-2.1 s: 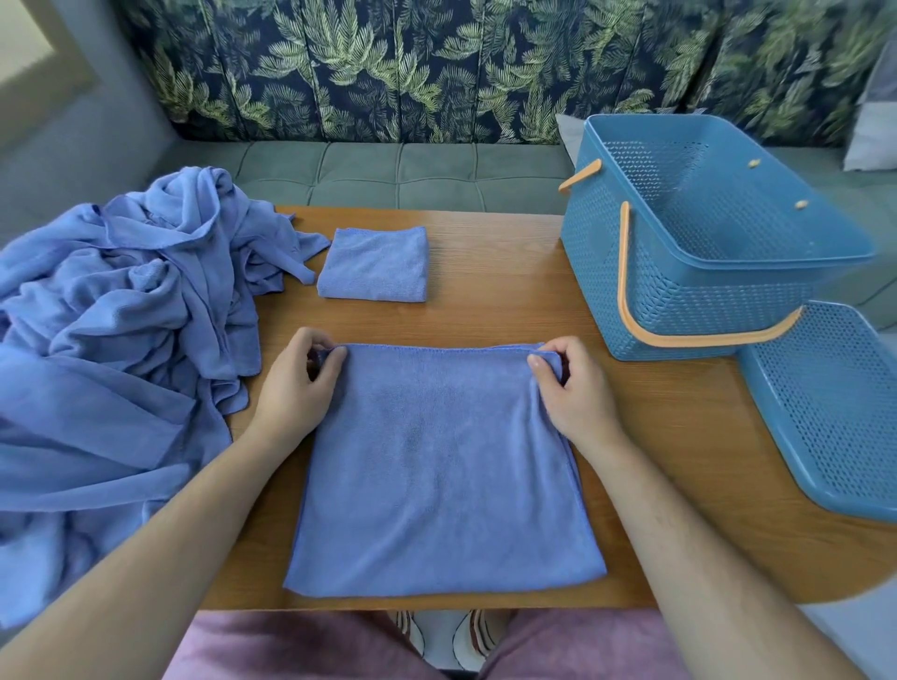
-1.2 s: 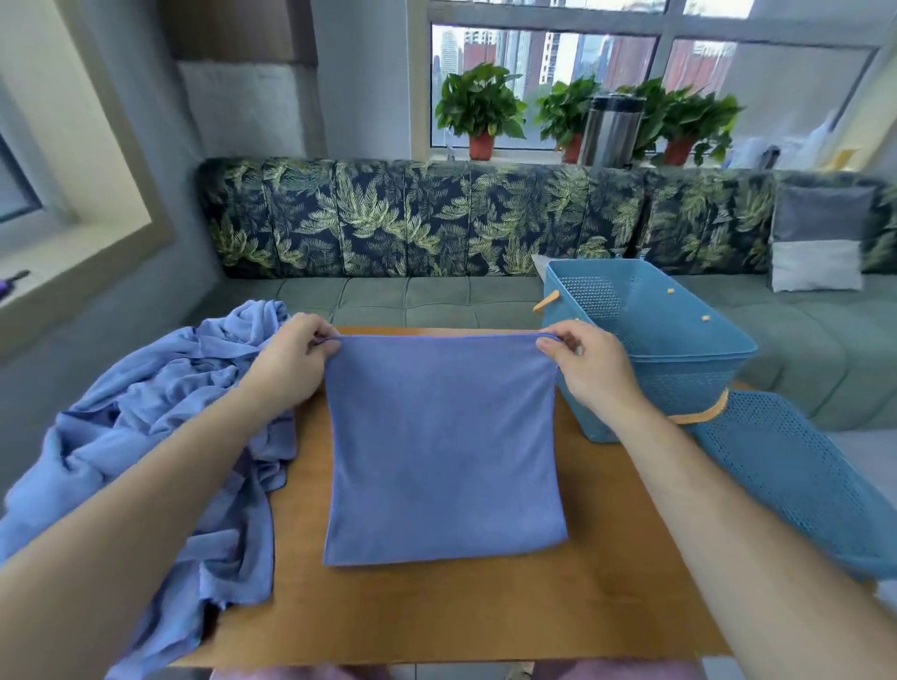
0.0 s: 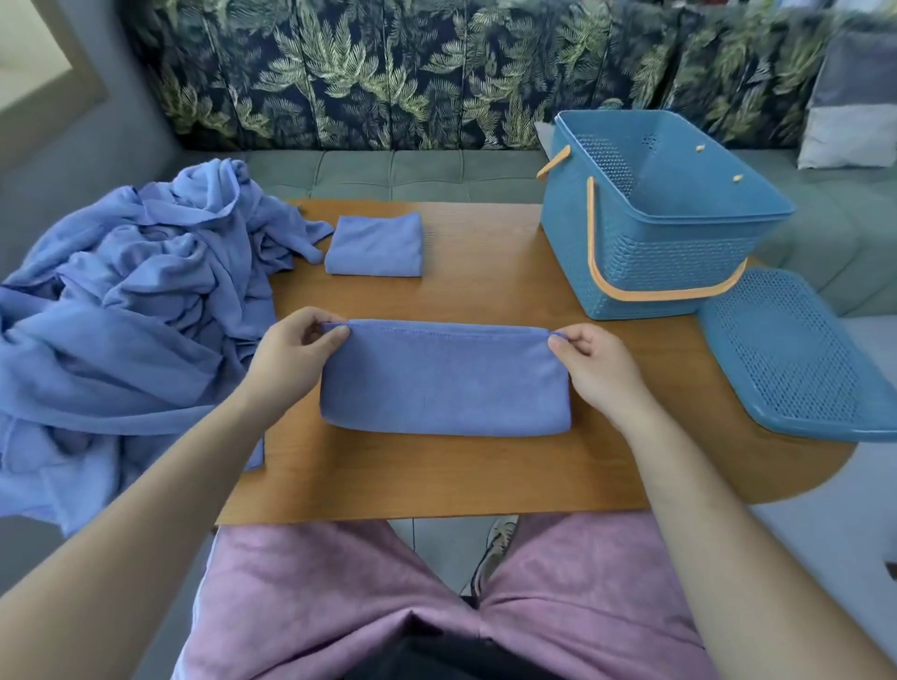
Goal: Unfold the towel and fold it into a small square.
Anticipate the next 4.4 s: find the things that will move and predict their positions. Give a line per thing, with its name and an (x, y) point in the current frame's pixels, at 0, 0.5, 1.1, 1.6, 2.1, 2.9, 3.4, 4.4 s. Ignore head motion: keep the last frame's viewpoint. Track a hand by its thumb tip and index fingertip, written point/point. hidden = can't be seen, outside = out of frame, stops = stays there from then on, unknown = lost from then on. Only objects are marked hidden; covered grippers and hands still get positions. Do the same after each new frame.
left hand: (344, 325)/(346, 327) (362, 316)/(353, 310) (419, 351)/(412, 320) (398, 342)/(394, 309) (426, 358)/(404, 365) (402, 379)/(409, 344) (399, 484)/(397, 455) (423, 374)/(414, 359)
right hand: (554, 339)/(550, 343) (537, 325)/(543, 330) (480, 354)/(491, 324) (500, 359)/(509, 333) (485, 364)/(482, 343) (506, 390)/(505, 359) (473, 522)/(471, 466) (516, 369)/(499, 366)

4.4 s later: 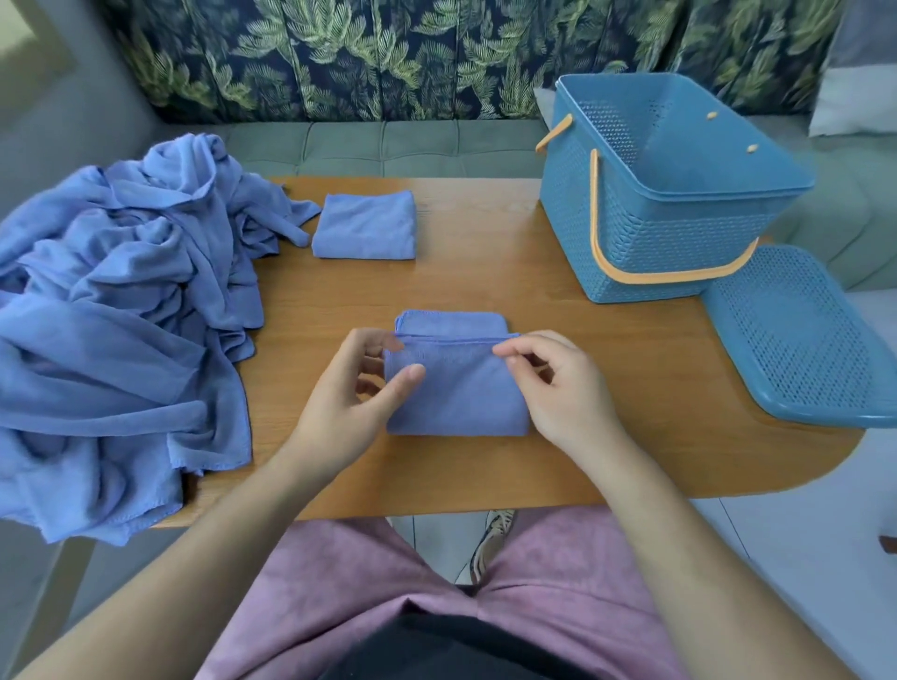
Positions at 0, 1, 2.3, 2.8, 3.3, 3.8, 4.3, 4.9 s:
blue towel: (454, 379) (462, 329) (485, 223) stops
blue Yoga Fitness towel: hidden hidden hidden (121, 301) (59, 335) (219, 281) (420, 347) (424, 376)
left hand: (416, 368)/(405, 353) (440, 354)/(439, 330) (407, 255)/(413, 236) (85, 291)/(105, 270) (21, 309)/(34, 293) (167, 255)/(196, 249) (390, 316)/(393, 308) (395, 362)/(397, 341)
right hand: (514, 359)/(496, 356) (456, 377)/(472, 343) (437, 277)/(427, 250) (137, 290)/(127, 276) (70, 300)/(72, 303) (210, 233)/(223, 255) (458, 294)/(467, 309) (420, 347)/(433, 335)

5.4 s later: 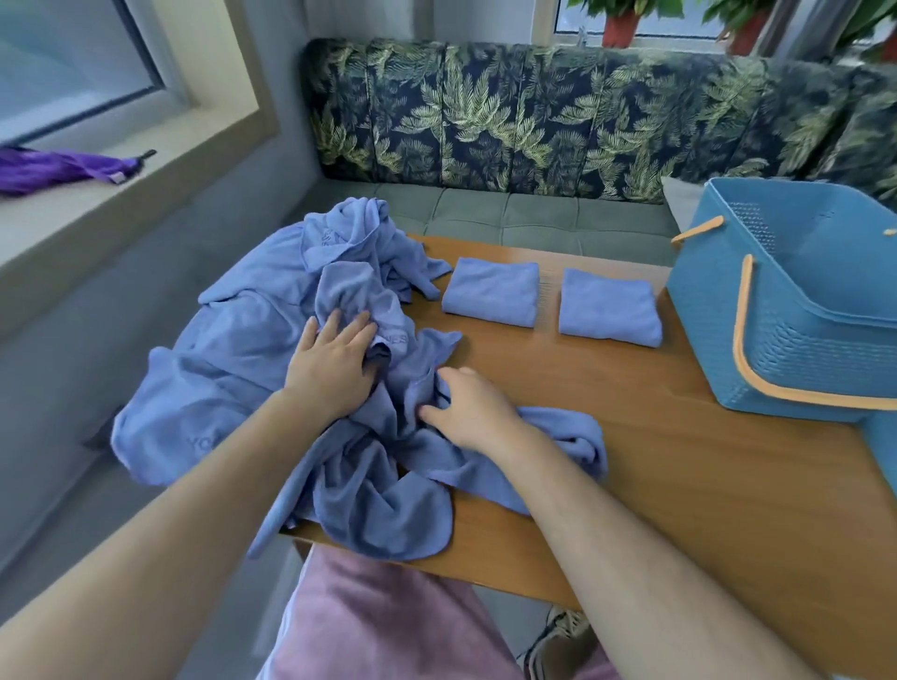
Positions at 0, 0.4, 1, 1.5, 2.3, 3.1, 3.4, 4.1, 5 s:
blue Yoga Fitness towel: (462, 442) (489, 451) (615, 480) (593, 464) (576, 381) (637, 390) (607, 377) (586, 376) (571, 408)
left hand: (376, 357)/(367, 328) (453, 396)/(436, 391) (570, 395)/(555, 404) (523, 415)/(461, 407) (446, 256)/(443, 276) (466, 140)/(483, 127) (482, 172)/(479, 171) (475, 371)/(473, 376) (561, 427)/(550, 389)
right hand: (420, 407)/(441, 401) (487, 387)/(498, 389) (682, 433)/(683, 452) (671, 455)/(678, 467) (761, 341)/(741, 381) outside (870, 219)/(877, 196) (711, 433)/(711, 429) (581, 443)/(596, 404)

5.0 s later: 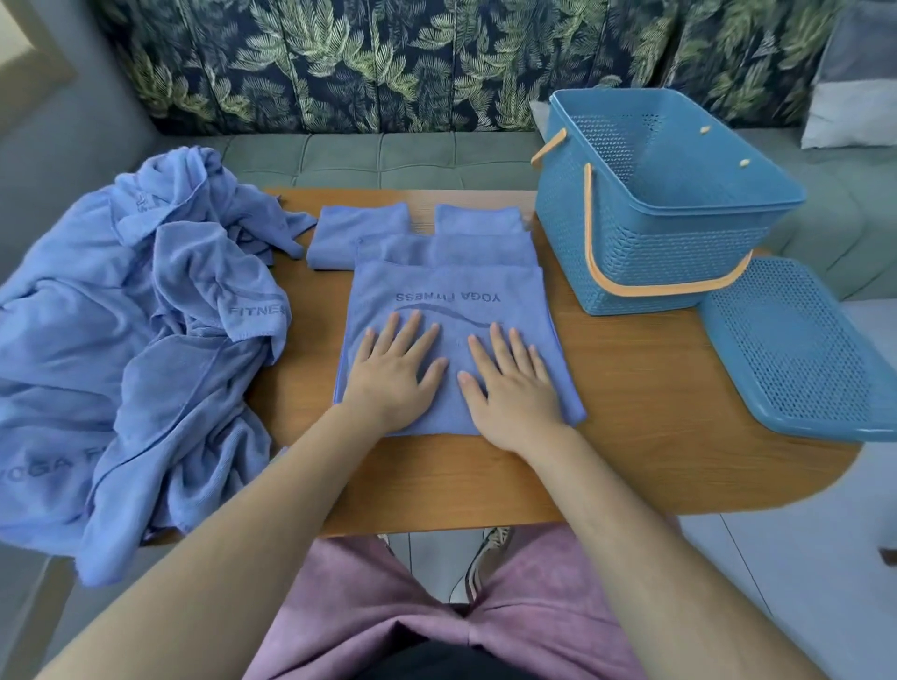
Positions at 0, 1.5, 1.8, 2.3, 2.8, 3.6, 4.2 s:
blue Yoga Fitness towel: (453, 344) (445, 436) (447, 429) (447, 431) (449, 427) (438, 333) (441, 294)
left hand: (442, 363)/(433, 329) (366, 335)/(360, 335) (359, 320)/(357, 320) (360, 330)/(356, 328) (364, 321)/(353, 321) (314, 207)/(304, 205) (298, 280)/(299, 277)
right hand: (466, 374)/(477, 335) (541, 353)/(531, 327) (537, 327)/(536, 323) (533, 329)/(531, 327) (539, 329)/(546, 328) (576, 217)/(568, 211) (615, 280)/(608, 271)

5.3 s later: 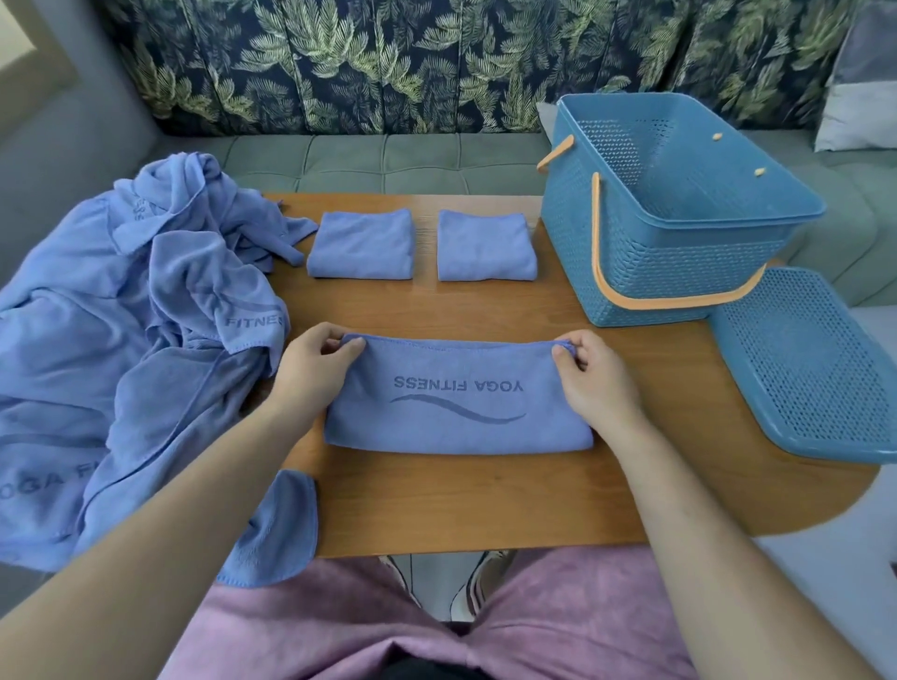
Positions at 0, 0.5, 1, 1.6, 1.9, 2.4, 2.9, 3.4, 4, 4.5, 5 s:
blue Yoga Fitness towel: (457, 395) (456, 385) (453, 388) (461, 388) (453, 405) (456, 411) (456, 423) (448, 470) (443, 419) stops
left hand: (358, 335)/(356, 342) (361, 328)/(347, 338) (425, 374)/(422, 338) (437, 360)/(450, 339) (423, 384)/(396, 404) (414, 423)/(416, 372) (430, 565)/(437, 483) (393, 523)/(399, 518) (397, 381)/(373, 360) (438, 417)/(441, 374) (426, 428)/(405, 385)
right hand: (559, 345)/(556, 353) (561, 340)/(562, 346) (472, 377)/(484, 342) (434, 400)/(458, 393) (482, 397)/(462, 378) (486, 429)/(485, 383) (490, 565)/(477, 474) (508, 519)/(519, 488) (503, 383)/(493, 378) (465, 409)/(459, 366) (471, 424)/(481, 385)

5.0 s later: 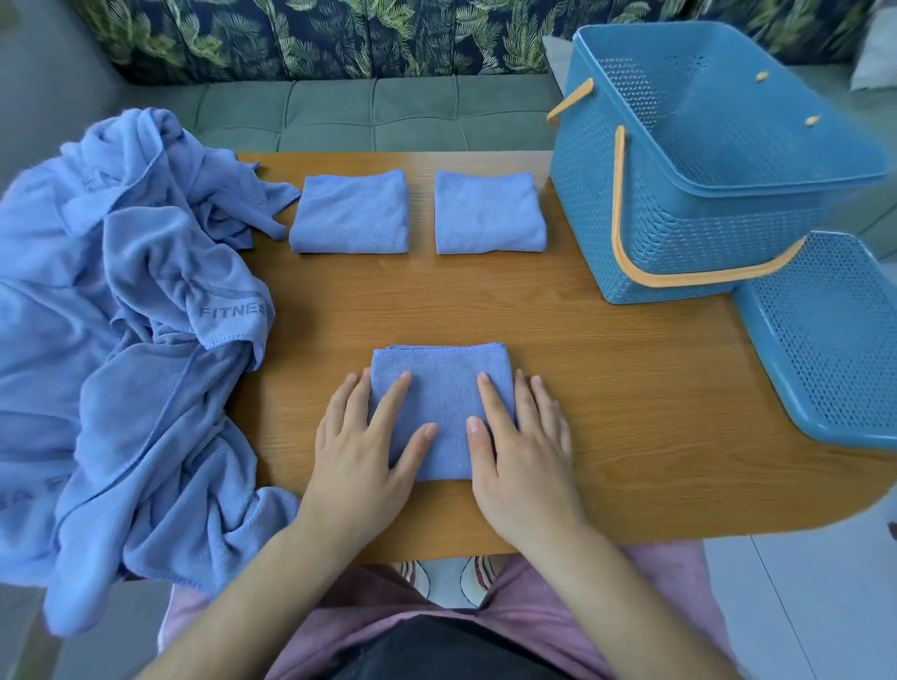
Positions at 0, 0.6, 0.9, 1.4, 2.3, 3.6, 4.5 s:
blue Yoga Fitness towel: (442, 411) (417, 316) (368, 188) (345, 183) (346, 201) stops
blue Yoga Fitness towel: (185, 306) (185, 306) (185, 306) (185, 306) (227, 312) (421, 346) (434, 361)
left hand: (427, 428)/(403, 376) (377, 325)/(376, 276) (331, 193)/(325, 148) (352, 213)/(344, 188) (160, 313)/(149, 257) (410, 352)/(393, 368) (435, 368)/(414, 383)
right hand: (476, 421)/(486, 375) (458, 338)/(454, 277) (412, 212)/(403, 157) (363, 213)/(363, 182) (225, 294)/(210, 267) (457, 371)/(466, 390) (460, 354)/(467, 364)

